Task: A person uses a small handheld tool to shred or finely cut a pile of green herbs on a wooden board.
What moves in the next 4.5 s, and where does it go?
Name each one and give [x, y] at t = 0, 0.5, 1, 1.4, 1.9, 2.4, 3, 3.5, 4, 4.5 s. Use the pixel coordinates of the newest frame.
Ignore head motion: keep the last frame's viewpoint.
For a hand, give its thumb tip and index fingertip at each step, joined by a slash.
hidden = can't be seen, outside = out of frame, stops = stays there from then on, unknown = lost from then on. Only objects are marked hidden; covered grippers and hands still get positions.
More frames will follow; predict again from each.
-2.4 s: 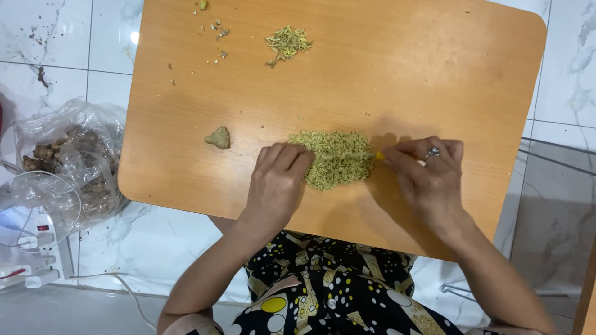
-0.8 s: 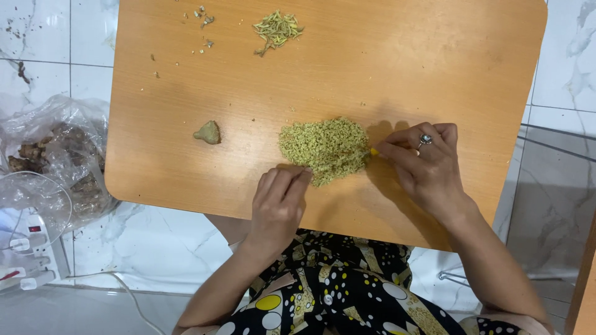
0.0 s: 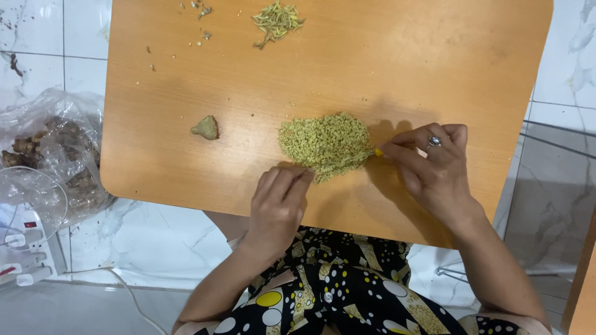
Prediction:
small knife with yellow handle: [367, 156] [371, 165] [373, 167] [371, 161] [372, 173] [369, 161] [367, 155] [366, 153] [368, 157] [368, 160]
left hand: [301, 172]/[314, 173] [307, 179]/[321, 181] [305, 183]/[318, 184] [303, 175]/[317, 175] [307, 186]/[320, 185] [296, 170]/[312, 170] [293, 164]/[307, 166] [291, 162]/[305, 164] [293, 163]/[310, 160] [290, 164]/[305, 162]
right hand: [395, 146]/[384, 154] [396, 160]/[386, 163] [399, 160]/[389, 166] [392, 154]/[384, 159] [395, 167]/[387, 169] [391, 158]/[383, 159] [392, 150]/[381, 152] [393, 146]/[381, 152] [386, 153]/[380, 158] [390, 158]/[382, 160]

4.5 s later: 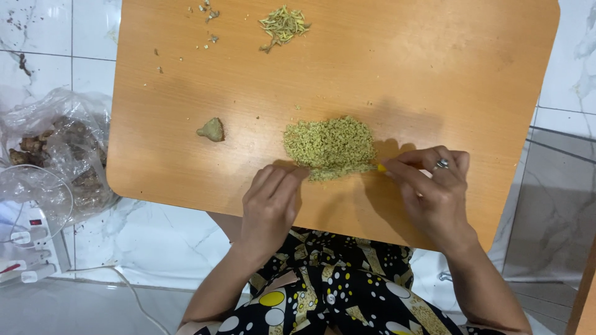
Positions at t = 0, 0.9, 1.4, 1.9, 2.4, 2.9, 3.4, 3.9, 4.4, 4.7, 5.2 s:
small knife with yellow handle: [371, 168] [366, 162] [363, 160] [363, 157] [359, 155] [342, 143] [337, 133] [350, 149] [366, 157] [360, 168] [356, 176]
left hand: [295, 171]/[309, 170] [285, 154]/[302, 152] [282, 152]/[300, 151] [280, 150]/[301, 148] [283, 142]/[299, 149] [279, 139]/[288, 133] [268, 135]/[272, 130] [275, 149]/[277, 147] [286, 165]/[307, 159] [285, 171]/[299, 165] [282, 174]/[294, 168]
right hand: [392, 167]/[385, 169] [385, 162]/[383, 161] [379, 164]/[378, 160] [379, 156]/[378, 156] [371, 160]/[365, 157] [358, 145]/[352, 139] [365, 144]/[356, 135] [375, 156]/[373, 152] [390, 144]/[381, 137] [382, 153]/[376, 150] [378, 165]/[373, 160]

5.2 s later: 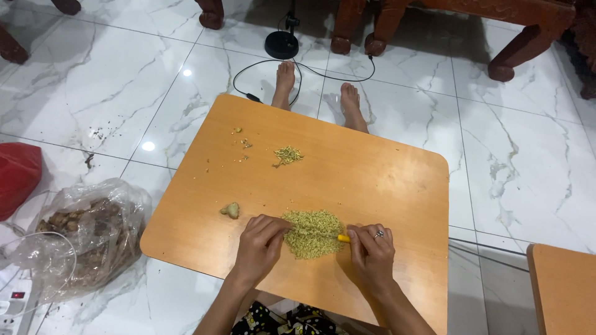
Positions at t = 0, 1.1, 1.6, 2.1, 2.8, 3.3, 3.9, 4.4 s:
small knife with yellow handle: [334, 236] [334, 227] [338, 226] [309, 248] [304, 249] [307, 245] stops
left hand: [283, 231]/[292, 226] [286, 219]/[291, 218] [287, 211]/[292, 212] [284, 204]/[285, 195] [285, 206]/[284, 197] [292, 199]/[292, 192] [293, 202]/[294, 199] [288, 211]/[299, 195]
right hand: [349, 231]/[345, 227] [348, 223]/[350, 222] [355, 231]/[353, 229] [318, 270]/[316, 253] [311, 276]/[308, 253] [317, 280]/[316, 250] stops

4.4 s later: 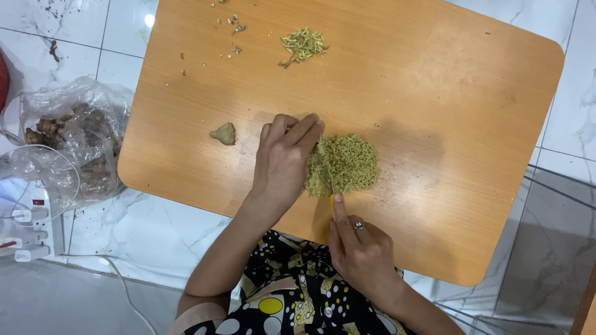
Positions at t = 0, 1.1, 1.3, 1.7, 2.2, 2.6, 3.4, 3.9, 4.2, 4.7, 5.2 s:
small knife with yellow handle: [332, 192] [339, 192] [340, 195] [347, 192] [351, 199] [351, 194] [356, 193] [359, 198] [364, 192] [357, 196] [365, 194]
left hand: [305, 144]/[321, 123] [316, 152]/[328, 127] [316, 153]/[327, 129] [327, 151]/[338, 128] [320, 159]/[338, 134] [330, 154]/[341, 129] [334, 153]/[345, 126] [330, 157]/[348, 130] [343, 151]/[355, 124] [322, 158]/[343, 132] [339, 156]/[356, 127]
right hand: [337, 224]/[339, 197] [343, 230]/[345, 198] [346, 229]/[349, 200] [353, 229]/[355, 199] [356, 235]/[359, 206] [355, 231]/[358, 201] [358, 232]/[362, 200] [361, 233]/[366, 203] [366, 229]/[371, 197] [362, 233]/[366, 202] [368, 230]/[373, 198]

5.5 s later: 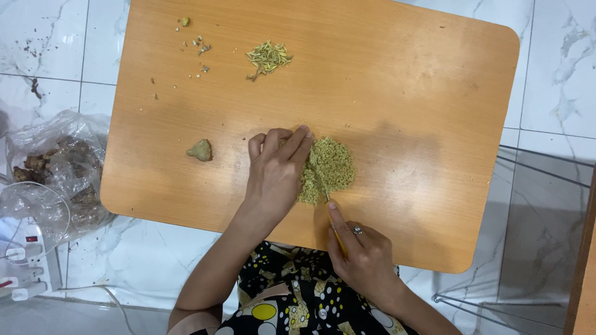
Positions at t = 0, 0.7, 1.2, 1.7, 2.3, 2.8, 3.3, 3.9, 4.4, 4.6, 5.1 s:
small knife with yellow handle: [327, 195] [327, 193] [329, 197] [329, 196] [333, 197] [332, 200] [334, 195] [335, 195] [342, 197] [339, 194] [345, 195]
left hand: [298, 162]/[308, 135] [301, 157]/[306, 129] [298, 160]/[311, 133] [302, 160]/[312, 132] [306, 157]/[315, 131] [303, 163]/[311, 139] [304, 160]/[312, 131] [312, 156]/[313, 131] [316, 159]/[323, 131] stops
right hand: [337, 231]/[334, 201] [338, 227]/[334, 196] [340, 233]/[338, 203] [337, 231]/[336, 200] [342, 231]/[339, 202] [344, 237]/[340, 207] [344, 230]/[341, 200] [344, 229]/[341, 199] [351, 233]/[350, 202] [348, 228]/[347, 197] [353, 231]/[352, 202]

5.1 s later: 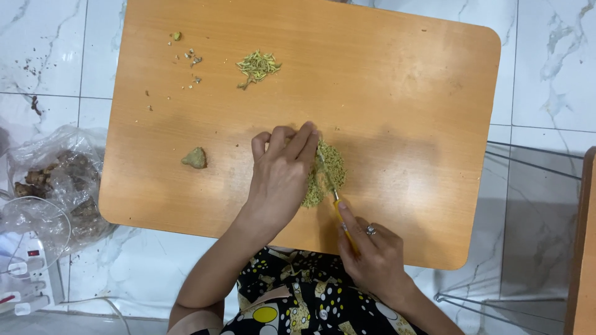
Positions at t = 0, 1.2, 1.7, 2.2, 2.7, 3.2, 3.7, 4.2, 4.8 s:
left hand: [307, 161]/[314, 132] [313, 155]/[314, 128] [313, 156]/[317, 130] [310, 152]/[309, 129] [317, 152]/[320, 128] [309, 165]/[314, 137] [319, 153]/[323, 126] [321, 159]/[324, 134] [317, 161]/[317, 136]

